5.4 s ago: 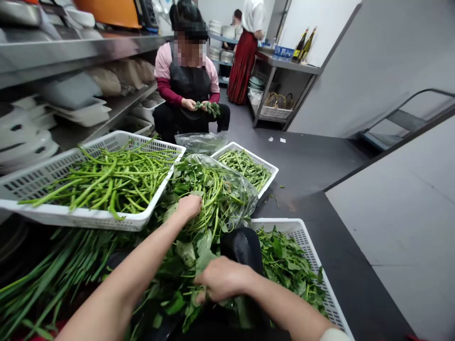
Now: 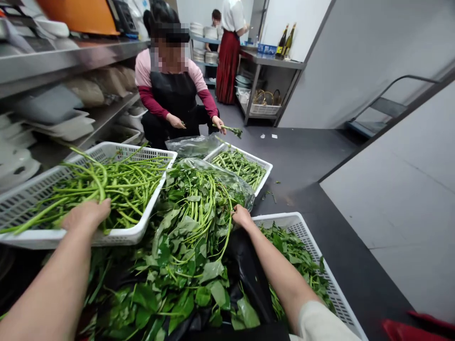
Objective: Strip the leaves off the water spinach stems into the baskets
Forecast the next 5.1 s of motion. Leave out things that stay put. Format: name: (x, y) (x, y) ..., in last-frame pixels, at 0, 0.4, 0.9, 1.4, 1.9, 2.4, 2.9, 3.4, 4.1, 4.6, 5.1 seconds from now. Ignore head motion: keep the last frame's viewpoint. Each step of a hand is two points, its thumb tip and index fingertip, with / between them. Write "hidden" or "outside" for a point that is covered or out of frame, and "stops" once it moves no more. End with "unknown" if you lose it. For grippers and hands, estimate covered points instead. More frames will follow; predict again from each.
water spinach stem: (100, 185) (107, 194) hidden hidden hidden hidden hidden hidden hidden hidden hidden
water spinach stem: (230, 220) (206, 206) (168, 240) (157, 232) (169, 226) (184, 234) (200, 259) (59, 219) hidden hidden hidden
water spinach stem: hidden hidden hidden hidden hidden hidden hidden hidden (208, 200) (128, 198) (141, 232)
left hand: (115, 195)/(97, 205) (215, 222)/(209, 233) (170, 221)/(174, 225) (157, 218)/(161, 222) (184, 231)/(184, 236) (193, 241)/(194, 245) (199, 277)/(201, 289) (63, 273)/(71, 282) (208, 211)/(205, 214) (133, 182)/(131, 187) (131, 197)/(133, 199)
right hand: (228, 215)/(227, 214) (199, 195)/(203, 196) (190, 263)/(188, 267) (221, 219)/(226, 231) (187, 252)/(190, 251) (264, 254)/(264, 254) (191, 230)/(193, 241) (187, 244)/(196, 240) (213, 273)/(206, 275) (202, 230)/(203, 233) (168, 258)/(164, 260)

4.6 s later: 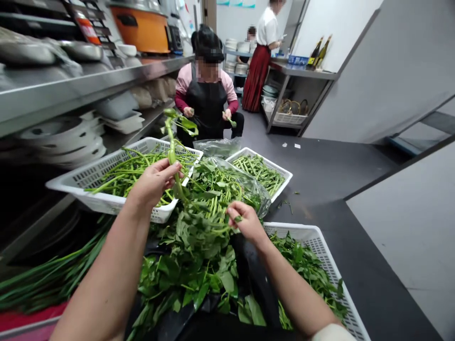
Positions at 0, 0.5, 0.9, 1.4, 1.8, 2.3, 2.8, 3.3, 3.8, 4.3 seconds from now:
water spinach stem: (176, 175) (182, 202) (185, 195) (201, 204) (227, 206) (234, 222) (210, 226) (213, 224) (196, 238) (129, 166)
left hand: (180, 164)/(178, 167) (177, 175)/(180, 176) (198, 192)/(195, 195) (219, 206)/(205, 219) (246, 214)/(243, 224) (201, 210)/(195, 211) (220, 223)/(217, 233) (213, 256)/(211, 265) (190, 268)/(185, 285) (137, 195)/(133, 209)
right hand: (224, 213)/(225, 216) (200, 224)/(196, 226) (234, 194)/(237, 204) (212, 217)/(219, 229) (247, 210)/(250, 221) (248, 225)/(251, 238) (281, 223)/(280, 235) (206, 253)/(208, 261) (205, 204)/(208, 207) unknown

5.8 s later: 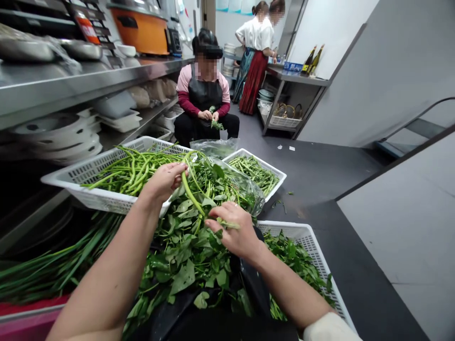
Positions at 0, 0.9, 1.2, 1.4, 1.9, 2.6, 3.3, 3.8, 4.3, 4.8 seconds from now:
water spinach stem: (191, 194) (201, 195) (196, 188) (199, 198) (215, 210) (214, 216) (201, 224) hidden hidden hidden
left hand: (192, 167)/(186, 171) (208, 186)/(202, 191) (204, 193)/(202, 196) (205, 201)/(203, 204) (219, 215)/(218, 218) (204, 218)/(202, 224) (193, 246)/(193, 260) unknown
right hand: (212, 219)/(212, 224) (204, 210)/(210, 215) (250, 199)/(252, 209) (273, 227)/(276, 232) (215, 227)/(214, 229) (216, 239)/(220, 242) (205, 198)/(204, 203) (201, 182)/(204, 187) (217, 232)/(216, 228) (209, 190)/(216, 197)

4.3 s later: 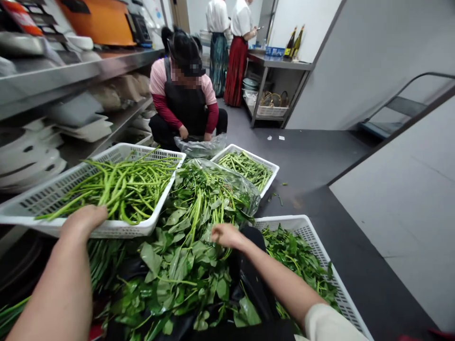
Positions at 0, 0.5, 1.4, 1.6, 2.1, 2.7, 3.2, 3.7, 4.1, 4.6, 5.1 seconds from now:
water spinach stem: hidden (205, 214) (187, 254) (177, 257) (188, 246) (213, 251) (198, 245) (192, 252) (196, 265) (88, 207) (89, 192)
right hand: (212, 244)/(211, 239) (196, 202)/(205, 208) (210, 257)/(214, 265) (246, 219)/(239, 230) (223, 230)/(223, 239) (218, 254)/(223, 263) (208, 260)/(221, 265) (194, 264)/(194, 270) (192, 231)/(194, 243) (192, 218)/(199, 217) (228, 215)/(226, 214)

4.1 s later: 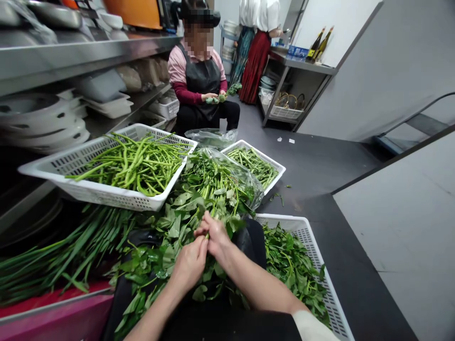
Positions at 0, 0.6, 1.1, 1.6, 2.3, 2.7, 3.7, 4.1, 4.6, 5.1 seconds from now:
water spinach stem: (208, 232) (127, 164) (127, 153) (128, 144) hidden hidden hidden hidden hidden hidden
water spinach stem: hidden hidden hidden (215, 176) (187, 179) (185, 186) (189, 192) (196, 200) (208, 200) (208, 210)
left hand: (207, 239)/(207, 250) (125, 198)/(132, 208) unknown
right hand: (202, 209)/(202, 220) (202, 199)/(208, 199) (233, 203)/(232, 203) (217, 184)/(220, 191) (222, 222)/(222, 224) (220, 223)/(222, 230) (229, 214)/(229, 221) (260, 202)/(257, 211) (214, 228)/(217, 230) (218, 232)/(229, 244)

